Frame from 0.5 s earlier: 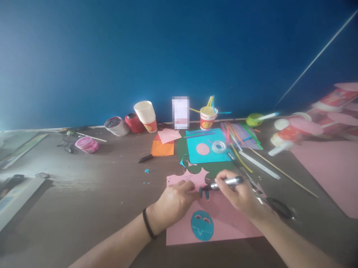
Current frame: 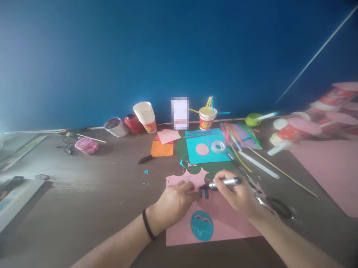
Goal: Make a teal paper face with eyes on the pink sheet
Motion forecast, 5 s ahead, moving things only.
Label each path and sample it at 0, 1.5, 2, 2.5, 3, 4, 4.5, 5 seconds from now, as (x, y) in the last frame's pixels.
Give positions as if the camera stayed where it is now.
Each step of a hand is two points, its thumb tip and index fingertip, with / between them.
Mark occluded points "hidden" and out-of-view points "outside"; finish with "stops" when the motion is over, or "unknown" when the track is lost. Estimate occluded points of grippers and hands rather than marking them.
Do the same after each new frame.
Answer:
silver and black marker pen: (223, 184) (221, 187) (220, 195) stops
left hand: (190, 196)/(199, 197) (189, 192)/(195, 193) (191, 189)/(193, 190) (191, 189)/(193, 189) stops
right hand: (215, 180)/(217, 186) (215, 185)/(217, 190) (214, 193)/(216, 198) stops

